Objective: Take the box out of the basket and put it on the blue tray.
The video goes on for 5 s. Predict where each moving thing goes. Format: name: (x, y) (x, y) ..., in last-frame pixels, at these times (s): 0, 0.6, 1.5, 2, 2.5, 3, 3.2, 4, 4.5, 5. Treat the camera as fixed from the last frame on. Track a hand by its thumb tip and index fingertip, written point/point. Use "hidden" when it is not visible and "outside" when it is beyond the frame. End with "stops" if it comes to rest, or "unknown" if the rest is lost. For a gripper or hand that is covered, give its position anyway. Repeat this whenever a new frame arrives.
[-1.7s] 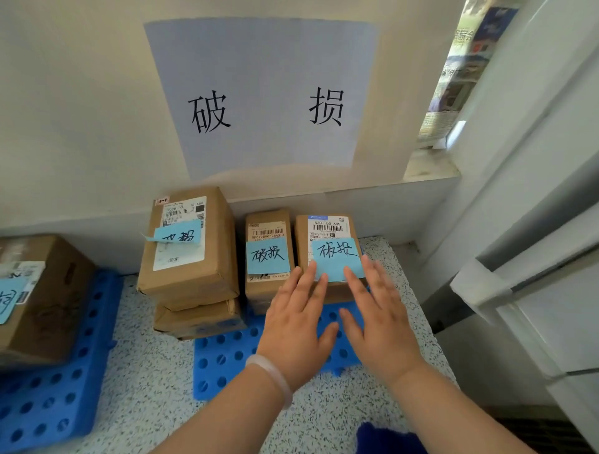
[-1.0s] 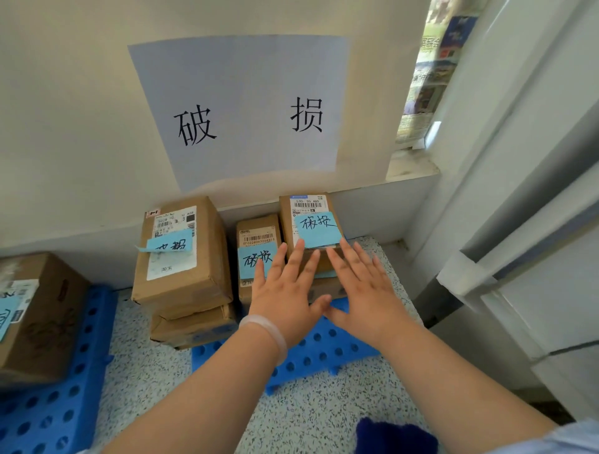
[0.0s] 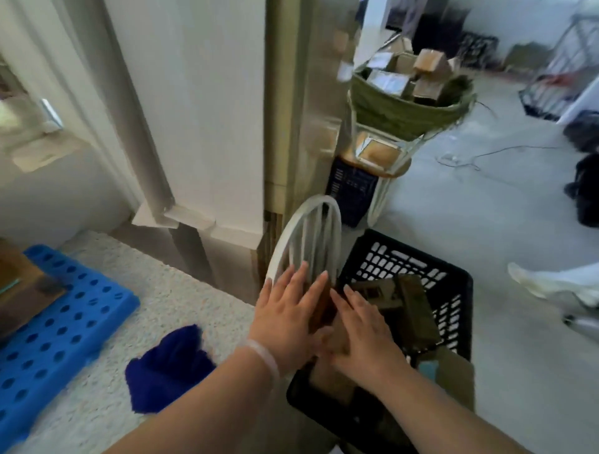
cardboard box with white label and blue 破损 note: (447, 376) (455, 399) (452, 371) (439, 316) (429, 305) (410, 285) (399, 274) (306, 266) (95, 334) outside
left hand: (334, 321)/(325, 264) (438, 396)/(423, 350) (438, 383)/(439, 350) (421, 328)/(397, 274) (404, 316)/(390, 272) (374, 274)/(332, 226) (390, 280)/(316, 239) (317, 278)/(262, 231) (134, 358)/(51, 311) outside
right hand: (319, 344)/(334, 284) (435, 374)/(463, 343) (430, 373)/(473, 341) (434, 315)/(456, 294) (432, 285)/(454, 274) (431, 281)/(442, 275) (417, 280)/(430, 286) (329, 262)/(329, 236) (138, 323)/(130, 277) outside

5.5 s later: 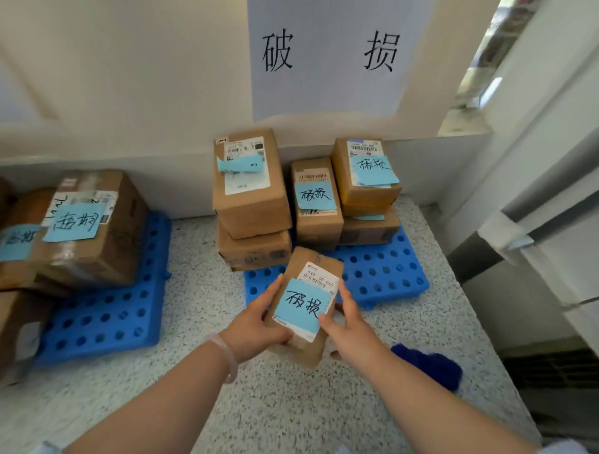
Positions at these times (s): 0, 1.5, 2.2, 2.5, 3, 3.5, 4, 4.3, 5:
cardboard box with white label and blue 破损 note: (304, 305) (288, 281) stops
left hand: (288, 332)/(284, 275) (254, 333)/(258, 295) (327, 353)/(312, 298) (508, 434)/(520, 358) outside outside outside outside outside
right hand: (315, 312)/(339, 272) (304, 354)/(301, 295) (328, 359)/(345, 298) (482, 438)/(526, 376) outside outside outside outside outside

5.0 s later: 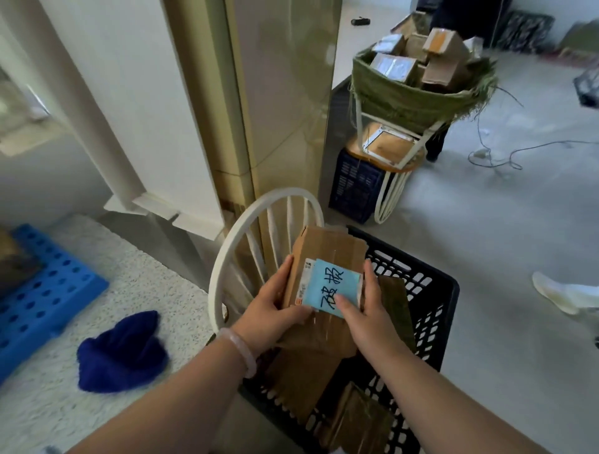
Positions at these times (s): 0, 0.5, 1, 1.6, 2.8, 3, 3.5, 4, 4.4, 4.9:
taped cardboard box with blue 破损 note: (325, 290) (211, 284) (72, 283) (4, 297) (47, 291) stops
left hand: (319, 309)/(295, 255) (150, 302)/(154, 245) outside outside outside outside outside (89, 338)/(83, 287) (275, 350)/(282, 289) (346, 371)/(348, 322)
right hand: (335, 291)/(366, 259) (218, 273)/(234, 259) (50, 285)/(105, 254) outside/(2, 238) outside outside outside (90, 338)/(74, 276) (302, 335)/(321, 278) (359, 378)/(386, 340)

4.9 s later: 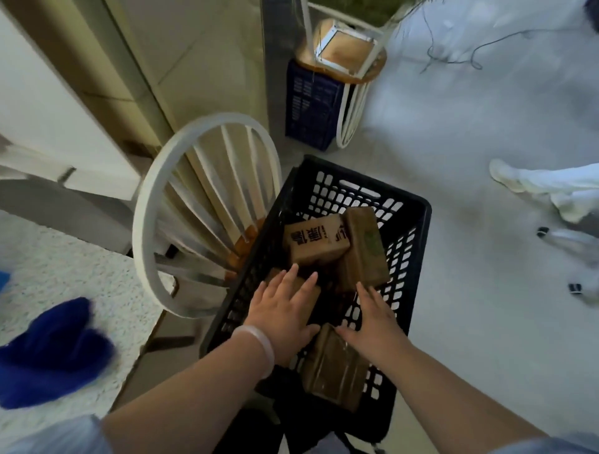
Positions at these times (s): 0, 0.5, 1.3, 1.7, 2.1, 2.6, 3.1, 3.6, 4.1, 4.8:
cardboard box with blue 超期 note and handwritten number: (335, 367) (341, 363) (343, 308) (358, 233) (351, 213) (335, 207) (331, 284) (336, 202) (305, 233) (130, 270)
left hand: (319, 321)/(315, 269) (341, 368)/(328, 317) (329, 279)/(304, 277) (382, 240)/(305, 217) (336, 217)/(270, 185) (308, 224)/(282, 176) (278, 273)/(295, 229) (295, 202)/(234, 164) (262, 206)/(238, 174) (197, 302)/(89, 177)
right hand: (334, 323)/(359, 278) (337, 334)/(364, 322) (362, 286)/(366, 284) (377, 259)/(371, 229) (381, 238)/(399, 191) (351, 223)/(365, 195) (355, 233)/(363, 193) (372, 185)/(366, 188) (341, 208)/(372, 141) (193, 240)/(215, 132)

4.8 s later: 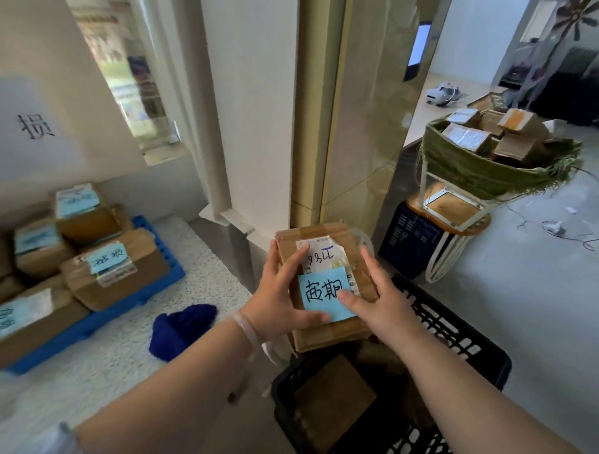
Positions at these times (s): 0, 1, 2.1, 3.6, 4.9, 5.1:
cardboard box with blue 超期 note and handwritten number: (325, 285) outside outside outside hidden hidden
left hand: (330, 319)/(310, 244) outside outside outside (362, 413)/(363, 364) (351, 412)/(353, 369)
right hand: (338, 289)/(365, 243) outside outside outside (378, 421)/(408, 386) (358, 420)/(388, 399)

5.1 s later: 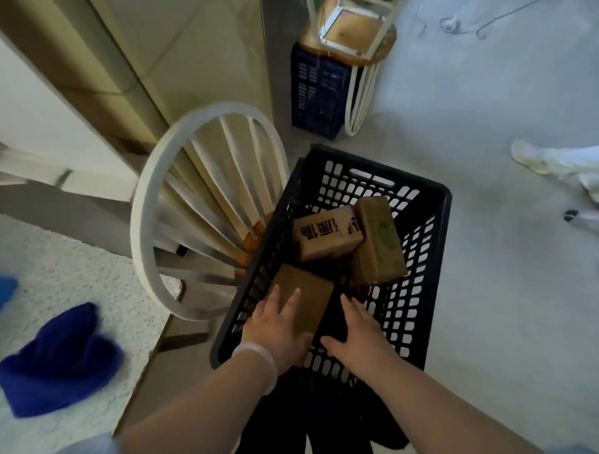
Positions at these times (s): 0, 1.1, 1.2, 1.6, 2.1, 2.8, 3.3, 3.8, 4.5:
plain cardboard box with scribbled blue note: (299, 301) (309, 303) (315, 300) (358, 265) (418, 216) (363, 210) (306, 202) (286, 250) (158, 296)
left hand: (311, 330)/(297, 284) (309, 317)/(299, 284) (316, 314)/(305, 280) (373, 277)/(320, 230) (444, 220)/(351, 147) (420, 273)/(225, 157) (284, 225)/(153, 178) (371, 280)/(178, 180) (123, 344)/(8, 289)
right hand: (320, 334)/(344, 291) (318, 325)/(323, 302) (324, 318)/(332, 294) (383, 265)/(384, 238) (459, 232)/(465, 187) (446, 254)/(472, 135) (397, 295)/(407, 166) (428, 378)/(350, 233) (215, 316)/(217, 192)

